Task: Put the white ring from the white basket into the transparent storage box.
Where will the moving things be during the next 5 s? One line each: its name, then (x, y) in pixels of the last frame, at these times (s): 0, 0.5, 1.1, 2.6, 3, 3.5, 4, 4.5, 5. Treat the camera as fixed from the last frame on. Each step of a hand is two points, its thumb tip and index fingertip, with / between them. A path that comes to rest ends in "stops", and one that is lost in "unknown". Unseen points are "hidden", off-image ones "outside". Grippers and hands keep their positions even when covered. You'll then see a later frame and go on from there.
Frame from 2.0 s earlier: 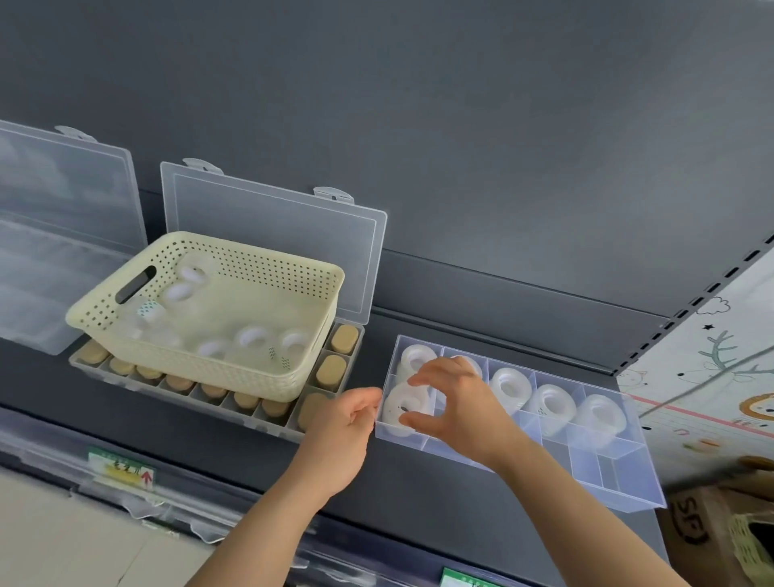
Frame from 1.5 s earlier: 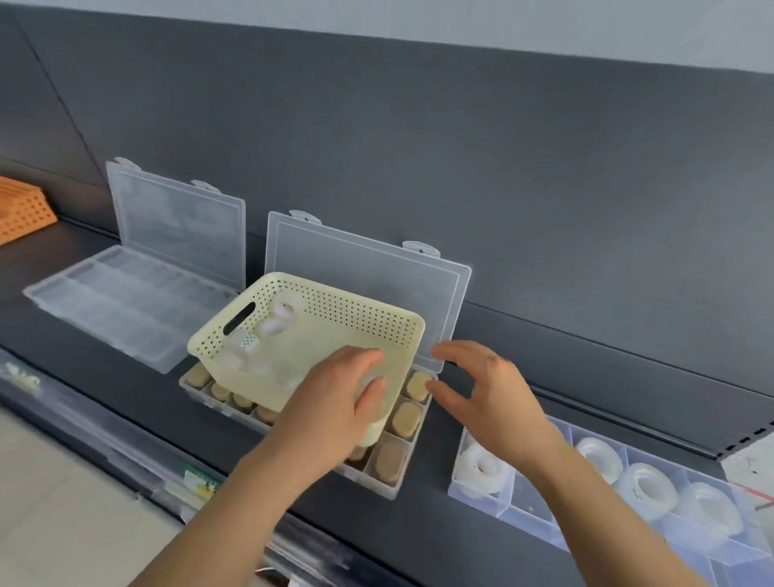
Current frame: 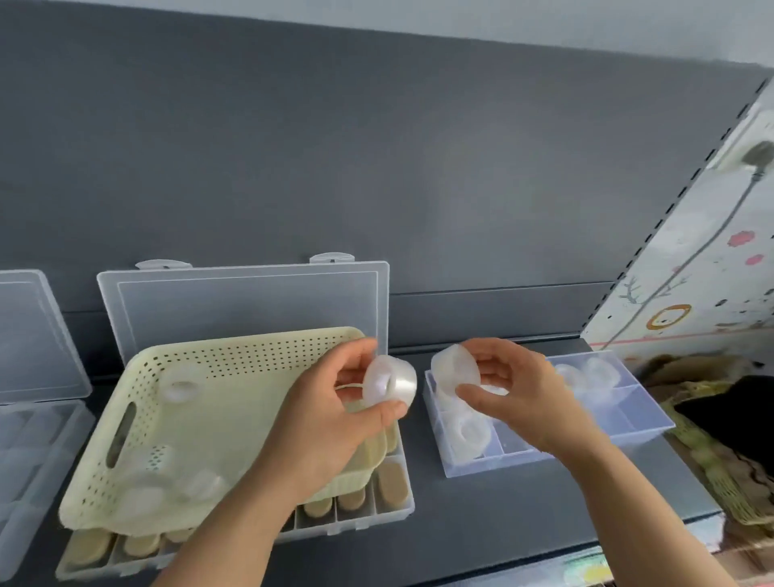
white tape ring: (389, 382) (529, 415) (516, 431) hidden hidden hidden hidden hidden hidden
white tape ring: (455, 369) (594, 390) (589, 394) (507, 432) stops
white tape ring: (181, 385) (181, 385) (181, 385) (181, 385) (184, 381) (188, 376) (246, 418) (249, 385) (476, 373)
white tape ring: (338, 425) (338, 425) (338, 425) (338, 425) (338, 425) (338, 425) (332, 424) (317, 382) (550, 362)
left hand: (405, 404)/(386, 344) (542, 420)/(530, 399) (526, 432)/(511, 428) (467, 411)/(448, 384) (273, 400)/(260, 368) (173, 388)/(174, 378) (247, 409)/(239, 397) (233, 367)/(253, 348) (505, 392)/(483, 353)
right hand: (454, 392)/(457, 352) (590, 407)/(597, 377) (585, 411)/(596, 385) (510, 418)/(496, 385) (346, 384)/(328, 353) (261, 383)/(253, 360) (325, 448)/(302, 409) (318, 407)/(307, 361) (547, 381)/(541, 348)

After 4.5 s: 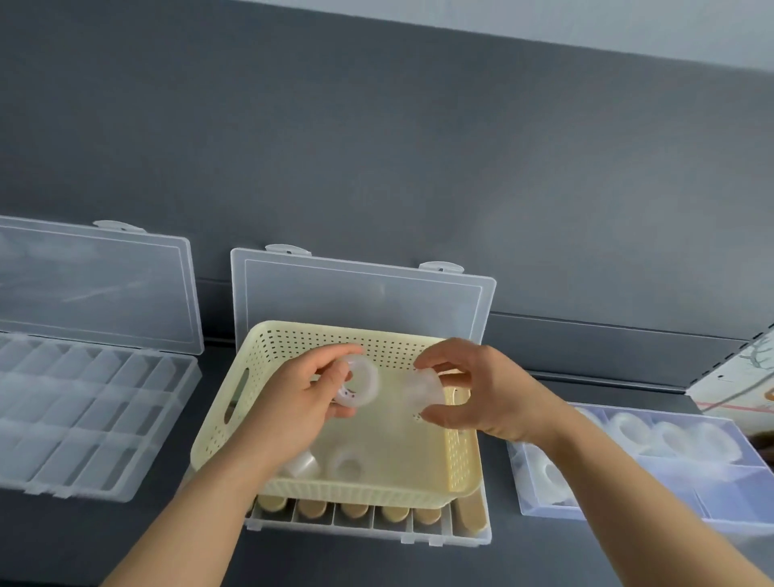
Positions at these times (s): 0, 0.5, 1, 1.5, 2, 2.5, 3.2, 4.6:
white tape ring: (356, 380) (592, 418) (662, 479) (657, 492) hidden hidden hidden hidden
white tape ring: (422, 392) (669, 422) (741, 465) (705, 465) (659, 489) stops
left hand: (345, 360)/(364, 345) (628, 448)/(603, 399) (691, 502)/(663, 448) (649, 472)/(637, 437) (616, 462)/(602, 429) (595, 437)/(578, 411) (275, 431)/(246, 387) (272, 407)/(261, 366)
right hand: (419, 417)/(411, 367) (670, 444)/(665, 405) (747, 482)/(735, 441) (716, 487)/(701, 438) (656, 497)/(641, 455) (618, 449)/(601, 419) (408, 505)/(417, 454) (408, 501)/(420, 409)

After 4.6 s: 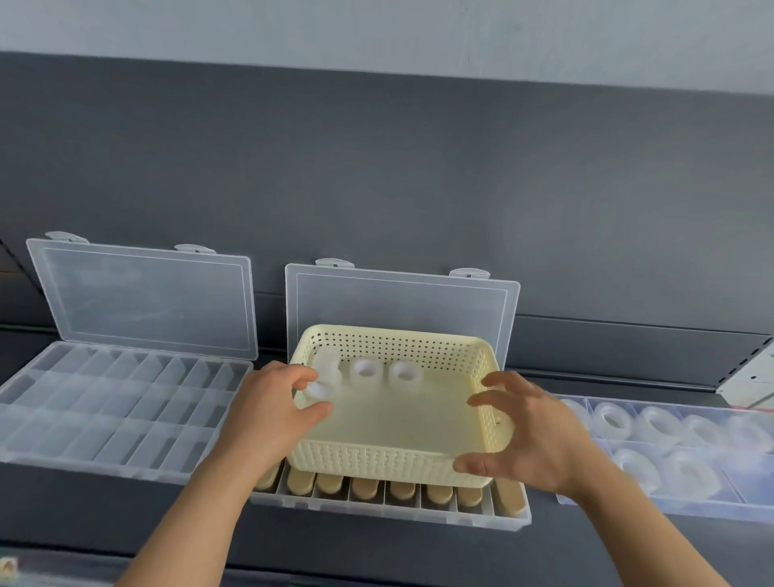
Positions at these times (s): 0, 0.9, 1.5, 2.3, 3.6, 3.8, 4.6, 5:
white tape ring: (319, 390) (349, 376) (614, 395) (750, 477) hidden hidden hidden hidden
white tape ring: (405, 374) (407, 382) (685, 395) outside (741, 478) (744, 488) stops
white tape ring: (366, 370) (366, 370) (366, 370) (366, 370) (366, 370) (366, 370) (366, 370) (396, 377)
left hand: (330, 396)/(318, 362) (348, 358)/(357, 347) (646, 413)/(616, 379) (760, 490)/(759, 450) (676, 453)/(671, 438) (665, 439)/(652, 420) (322, 383)/(322, 358) (333, 379)/(339, 340)
right hand: (458, 469)/(460, 399) (400, 397)/(402, 360) (679, 416)/(680, 386) outside (750, 481)/(735, 446) (728, 446)/(709, 418) (374, 381)/(362, 362) (389, 387)/(380, 376)

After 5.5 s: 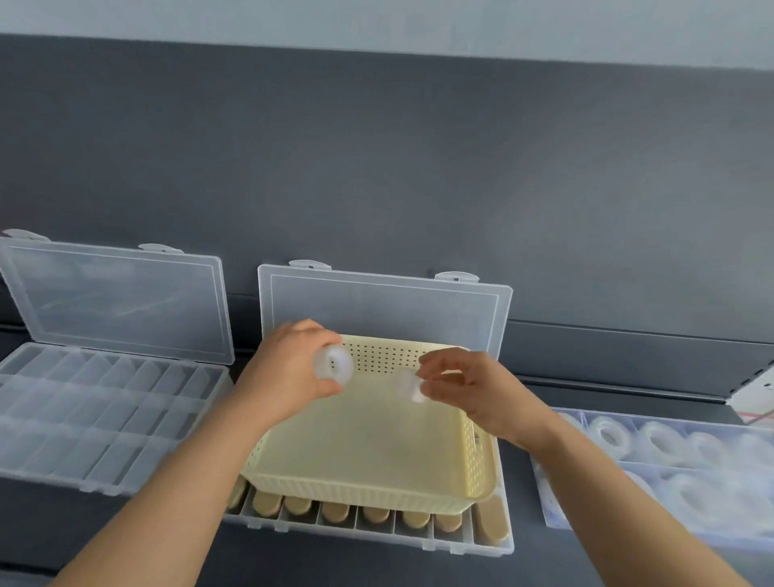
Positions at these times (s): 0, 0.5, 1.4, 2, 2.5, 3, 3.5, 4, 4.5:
white tape ring: (333, 364) (653, 428) outside outside outside outside outside hidden hidden
white tape ring: (408, 385) (752, 423) outside outside outside outside outside outside hidden
left hand: (342, 384)/(344, 343) (675, 458)/(653, 395) outside outside outside outside (769, 477)/(758, 468) (755, 483)/(746, 466) (705, 458)/(691, 441)
right hand: (419, 383)/(417, 381) outside/(763, 425) outside outside outside outside outside outside outside/(748, 446)

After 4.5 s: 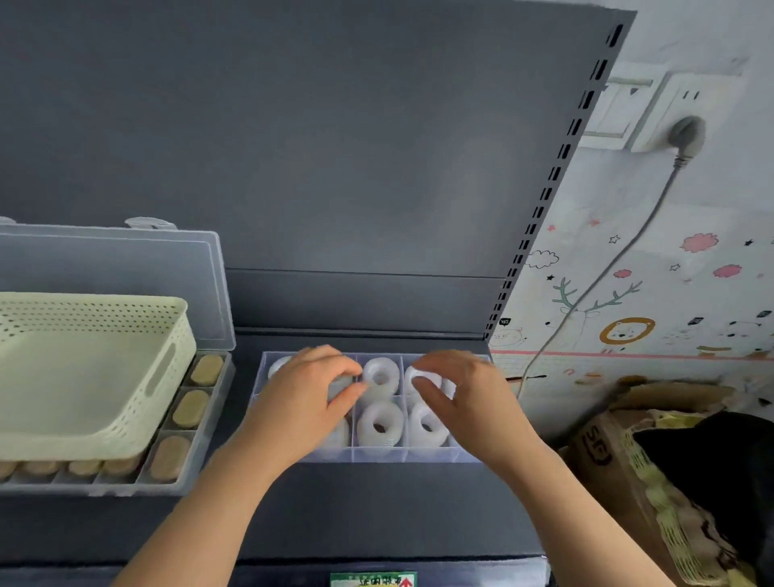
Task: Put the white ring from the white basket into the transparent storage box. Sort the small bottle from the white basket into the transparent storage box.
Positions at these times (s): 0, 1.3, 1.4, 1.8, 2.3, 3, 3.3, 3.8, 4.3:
cream perforated basket: (79, 375) outside outside outside hidden outside outside outside outside
left hand: (362, 380)/(364, 367) outside outside outside unknown
right hand: (416, 377)/(410, 368) outside outside outside outside outside outside outside outside

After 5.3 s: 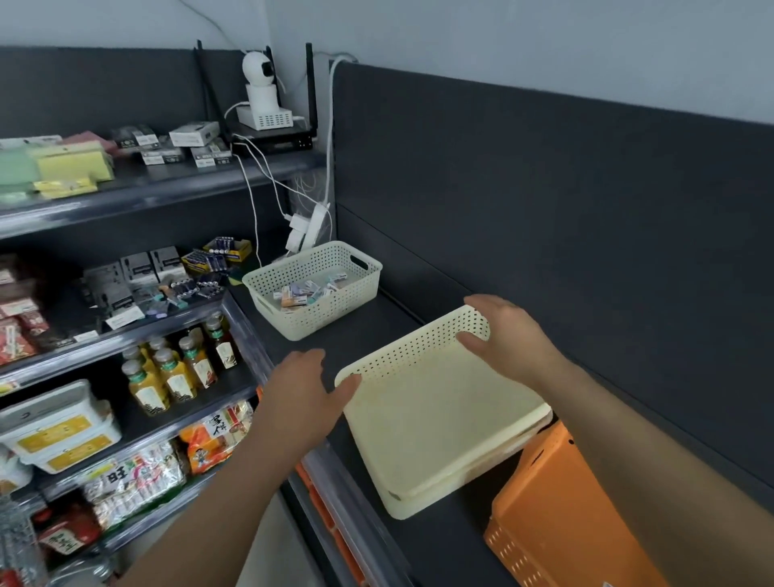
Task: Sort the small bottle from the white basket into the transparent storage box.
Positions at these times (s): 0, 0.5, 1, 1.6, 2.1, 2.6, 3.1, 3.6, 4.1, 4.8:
cream perforated basket: (438, 405) (476, 383) stops
white basket of small colorful items: (313, 288) (313, 288) (308, 288) (311, 277) (344, 273) outside hidden outside outside outside
left hand: (359, 370)/(328, 353) (268, 286)/(253, 288) (273, 302)/(251, 287) (256, 266)/(262, 259) (293, 240)/(307, 221) (447, 500)/(496, 464) outside outside outside outside
right hand: (458, 330)/(466, 293) (350, 267)/(369, 251) (351, 272)/(368, 265) (360, 267)/(372, 265) (391, 288)/(414, 285) unknown

